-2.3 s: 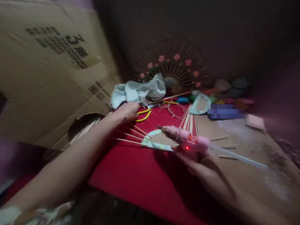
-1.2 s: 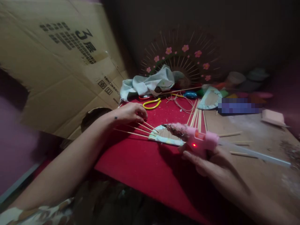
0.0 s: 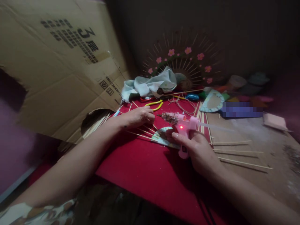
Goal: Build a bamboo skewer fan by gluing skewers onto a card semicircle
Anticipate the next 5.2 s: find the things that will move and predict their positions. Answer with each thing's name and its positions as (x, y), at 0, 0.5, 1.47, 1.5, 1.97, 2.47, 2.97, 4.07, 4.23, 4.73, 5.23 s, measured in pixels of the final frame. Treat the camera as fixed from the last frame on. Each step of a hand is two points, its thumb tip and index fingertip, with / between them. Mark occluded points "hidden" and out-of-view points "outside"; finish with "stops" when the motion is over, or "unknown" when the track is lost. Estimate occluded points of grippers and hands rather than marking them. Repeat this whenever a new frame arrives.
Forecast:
pink hot glue gun: (184, 124) (183, 125) (184, 124) (184, 124) (186, 123) (185, 124) (185, 124) (186, 124) (188, 124) (193, 125) (218, 136)
left hand: (151, 121)/(148, 127) (151, 124)/(152, 127) (155, 128)/(152, 129) (155, 127)/(151, 129) (157, 125)/(151, 128) (157, 127)/(151, 129) (154, 127)/(150, 129) (158, 137)/(163, 131) (160, 142)/(164, 131) (160, 143)/(164, 134) (167, 167)/(172, 157)
right hand: (170, 132)/(168, 129) (170, 132)/(167, 130) (172, 132)/(168, 129) (172, 132)/(168, 129) (174, 130)/(171, 128) (172, 130)/(169, 128) (172, 130)/(170, 129) (174, 131)/(170, 129) (175, 131)/(171, 130) (178, 132)/(174, 132) unknown

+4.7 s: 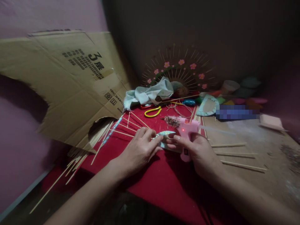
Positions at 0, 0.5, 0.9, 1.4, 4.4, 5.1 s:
pink hot glue gun: (185, 128) (205, 136) (231, 147) (216, 145) hidden hidden
left hand: (159, 146)/(162, 138) (165, 168)/(169, 158) (175, 166)/(177, 154) (179, 169)/(180, 155) stops

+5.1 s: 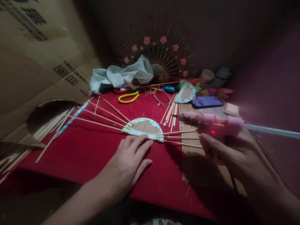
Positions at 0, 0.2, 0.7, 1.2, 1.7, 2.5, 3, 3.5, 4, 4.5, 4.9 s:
pink hot glue gun: hidden (244, 113) (249, 110) (248, 113) (271, 113) (251, 115) (292, 163) (248, 145) stops
bamboo skewer: hidden hidden hidden (167, 104) (187, 115) (157, 96) (164, 92) (164, 94) (196, 123) (186, 128) (179, 127)
left hand: (148, 157)/(152, 143) (155, 135)/(157, 129) (162, 114)/(162, 113) (148, 114)/(148, 115) (164, 123)/(162, 125) (159, 109)/(163, 90) (164, 111)/(164, 90) (162, 112)/(163, 98) (169, 130)/(166, 135) (148, 140)/(155, 116) (147, 137)/(153, 117)

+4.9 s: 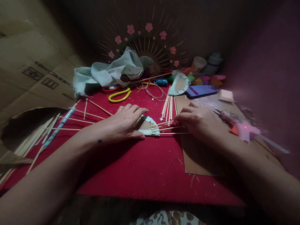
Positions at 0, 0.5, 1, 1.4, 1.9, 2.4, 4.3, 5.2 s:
left hand: (145, 135)/(148, 114) (147, 131)/(150, 125) (147, 131)/(151, 125) (149, 131)/(154, 125) (150, 131)/(153, 131) (148, 131)/(153, 130) (149, 131)/(149, 132) (149, 130)/(149, 123)
right hand: (179, 119)/(178, 126) (177, 120)/(177, 126) (176, 119)/(177, 126) (176, 121)/(176, 127) (176, 121)/(176, 127) (173, 118)/(173, 124) (156, 130)/(155, 129) (165, 133)/(163, 139)

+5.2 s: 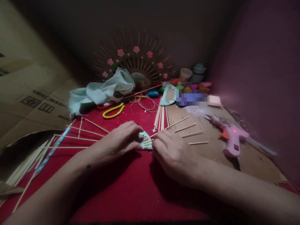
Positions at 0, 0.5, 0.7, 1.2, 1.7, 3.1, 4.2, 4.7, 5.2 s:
pink hot glue gun: (233, 133) (233, 133) (233, 133) (233, 133) (233, 133) (241, 129) (174, 101) (138, 132) (135, 136)
bamboo skewer: hidden hidden (158, 112) (149, 98) (121, 86) (112, 92) (88, 100) (89, 113) (88, 114)
left hand: (141, 144)/(141, 137) (156, 114)/(155, 114) (156, 116)/(156, 118) (139, 112)/(139, 112) (132, 109)/(126, 105) (121, 108)/(126, 104) (100, 107)/(105, 103) (102, 110)/(112, 107) (103, 110)/(111, 107)
right hand: (155, 147)/(154, 152) (145, 177)/(154, 172) (144, 177)/(154, 170) (152, 170)/(151, 167) (156, 167)/(156, 169) (237, 139)/(248, 134) (163, 129)/(165, 124) (136, 147)/(147, 151) (133, 150)/(125, 136)

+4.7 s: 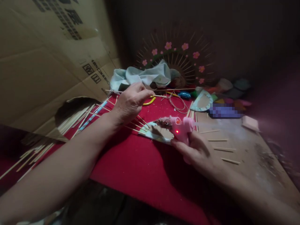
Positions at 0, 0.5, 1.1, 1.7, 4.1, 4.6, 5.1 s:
pink hot glue gun: (180, 126) (174, 129) (174, 128) (176, 131) hidden hidden (260, 156)
bamboo skewer: (135, 93) (133, 94) (133, 95) (133, 95) (137, 106) (138, 106) hidden
left hand: (148, 95)/(154, 94) (147, 95)/(153, 94) (146, 96)/(152, 95) (146, 97)/(152, 97) (148, 117)/(143, 122) (148, 114)/(148, 115) unknown
right hand: (173, 139)/(183, 147) (168, 141)/(161, 125) (168, 141)/(161, 125) (172, 141)/(165, 137) unknown

